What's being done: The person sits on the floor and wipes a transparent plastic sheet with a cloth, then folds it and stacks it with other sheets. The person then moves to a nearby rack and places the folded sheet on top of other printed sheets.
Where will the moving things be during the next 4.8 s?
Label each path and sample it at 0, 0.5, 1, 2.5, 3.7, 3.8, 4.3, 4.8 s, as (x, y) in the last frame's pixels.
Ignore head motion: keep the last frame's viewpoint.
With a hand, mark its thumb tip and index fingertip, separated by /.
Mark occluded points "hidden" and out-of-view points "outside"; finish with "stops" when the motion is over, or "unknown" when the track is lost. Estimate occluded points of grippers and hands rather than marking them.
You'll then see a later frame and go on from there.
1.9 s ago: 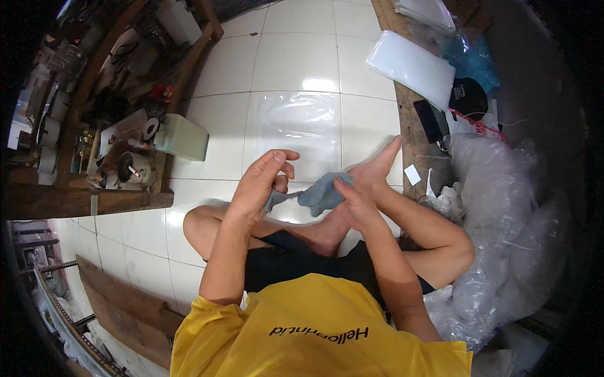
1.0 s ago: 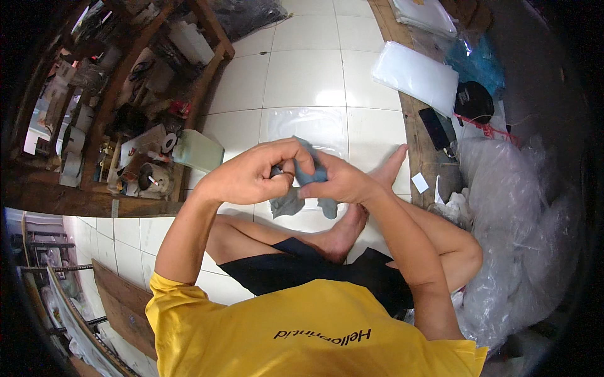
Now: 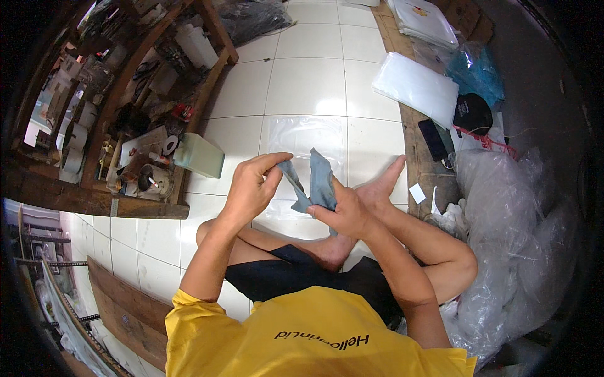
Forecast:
blue-gray cloth: (316, 185) (307, 190) (310, 184) (304, 168) (323, 185) (322, 182) (312, 195) (312, 197)
left hand: (279, 172)/(289, 161) (286, 173)/(292, 157) (292, 179)/(298, 162) (289, 151)/(291, 118) (312, 192)/(313, 175) (313, 196)/(315, 183) (304, 187)/(316, 184) (306, 185)/(313, 180)
right hand: (311, 209)/(315, 178) (309, 220)/(309, 192) (313, 219)/(301, 186) (316, 190)/(317, 150) (325, 187)/(322, 167) (326, 187)/(323, 166) (332, 203)/(319, 201) (335, 224)/(319, 225)

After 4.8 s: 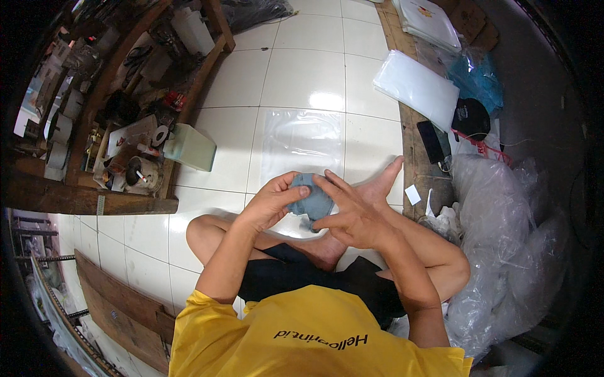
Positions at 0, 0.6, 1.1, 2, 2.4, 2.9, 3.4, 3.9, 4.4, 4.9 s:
blue-gray cloth: (311, 197) (313, 193) (310, 197) (311, 197) (315, 213) (328, 215) (275, 201) (327, 197) (270, 203) (275, 191)
left hand: (305, 186)/(313, 179) (305, 198)/(311, 188) (298, 194)/(305, 181) (293, 196)/(286, 179) (306, 217)/(312, 210) (298, 216)/(297, 204) (270, 214)/(272, 180) (266, 217)/(269, 180) (265, 216)/(268, 178) (264, 213)/(268, 176)
right hand: (334, 226)/(317, 227) (325, 197)/(324, 186) (328, 216)/(322, 207) (315, 205)/(316, 205) (311, 223)/(312, 211) (323, 216)/(331, 206) (275, 206)/(275, 198) (329, 207)/(326, 199) (273, 208)/(271, 205) (279, 196)/(278, 194)

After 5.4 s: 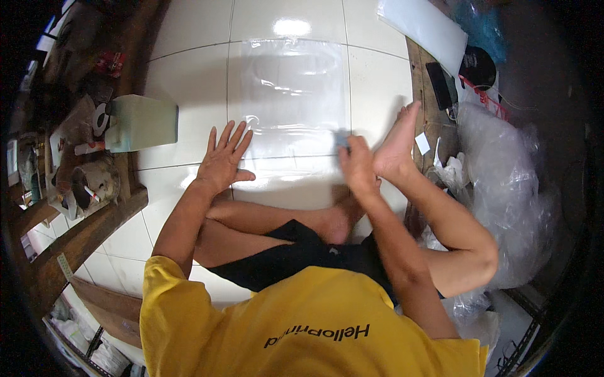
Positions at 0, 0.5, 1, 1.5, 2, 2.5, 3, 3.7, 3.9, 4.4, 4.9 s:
blue-gray cloth: (342, 140) (345, 133) (299, 126) (250, 151) (251, 140) (310, 101) (340, 89) (244, 152) (251, 135) (246, 122) (241, 52)
left hand: (251, 177)/(247, 129) (253, 184)/(245, 131) (253, 183)/(248, 130) (252, 182)/(245, 128) (252, 187)/(243, 133) (255, 181)/(245, 126) (254, 189)/(234, 138) (319, 189)/(308, 161) (315, 200)/(305, 168) stops
right hand: (342, 149)/(344, 141) (348, 138)/(345, 129) (300, 133)/(298, 128) (258, 153)/(256, 146) (256, 142)/(257, 140) (312, 111)/(309, 102) (343, 95)/(342, 86) (258, 161)/(251, 152) (264, 144)/(255, 136) (261, 123)/(252, 122) (251, 54)/(245, 50)

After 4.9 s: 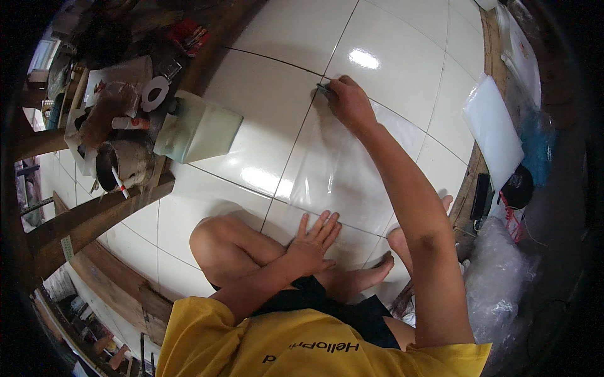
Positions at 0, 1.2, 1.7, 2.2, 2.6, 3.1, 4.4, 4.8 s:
blue-gray cloth: (325, 90) (375, 116) (396, 118) (397, 137) (375, 186) (381, 123) (391, 131) (374, 210)
left hand: (335, 262)/(337, 225) (336, 240)/(329, 202) (342, 210)/(329, 173) (341, 210)/(327, 171) (340, 210)/(328, 171) (334, 180)/(325, 143) (367, 140)/(385, 115) (368, 137)/(387, 112)
right hand: (333, 98)/(328, 90) (379, 125)/(377, 120) (401, 125)/(399, 118) (404, 148)/(400, 140) (387, 196)/(381, 190) (381, 127)/(382, 122) (394, 142)/(390, 136) (378, 221)/(375, 214)

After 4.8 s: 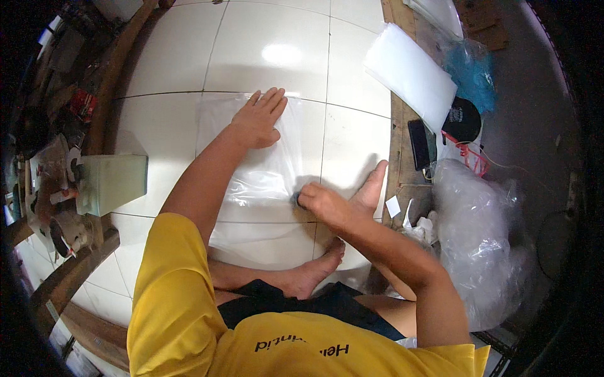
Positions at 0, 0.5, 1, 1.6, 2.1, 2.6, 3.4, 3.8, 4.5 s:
blue-gray cloth: (300, 199) (307, 248) (408, 203) (405, 215) stops
transparent plastic sheet: (251, 170) (254, 172) (303, 297) outside (283, 367) (315, 355) outside outside outside
left hand: (270, 130)/(281, 99) (280, 112)/(283, 104) (238, 209)/(243, 186) (307, 329)/(285, 335) unknown
right hand: (308, 209)/(302, 203) (310, 252)/(309, 242) (409, 205)/(411, 200) (301, 343)/(297, 308) (335, 305)/(333, 296) (375, 303)/(383, 262) outside (315, 292)/(292, 266) (258, 296)/(249, 281)

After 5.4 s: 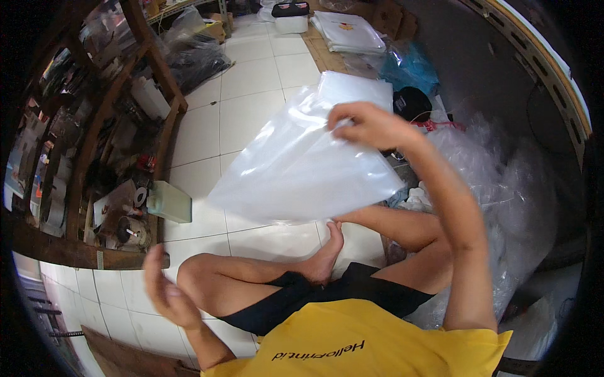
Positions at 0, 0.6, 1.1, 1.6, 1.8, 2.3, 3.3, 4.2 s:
transparent plastic sheet: (302, 170) (342, 83) (332, 56) (347, 98) (353, 108) (351, 107) (355, 104) (349, 65)
stack of plain plastic sheets: (359, 90) (359, 90) (359, 90) (359, 90) (359, 90) (359, 90) (351, 89) (346, 62)
left hand: (168, 285)/(157, 258) (266, 220)/(267, 226) (274, 207)/(267, 215) (241, 243)/(231, 233) (252, 222)/(247, 214) (240, 172)/(240, 167) (334, 122)/(326, 108) (239, 197)/(235, 190)
right hand: (336, 133)/(331, 129) (352, 48)/(345, 48) (340, 22)/(335, 19) (387, 106)/(387, 99) (390, 111)/(390, 102) (387, 109)/(385, 100) (384, 104)/(386, 111) (374, 48)/(377, 47)

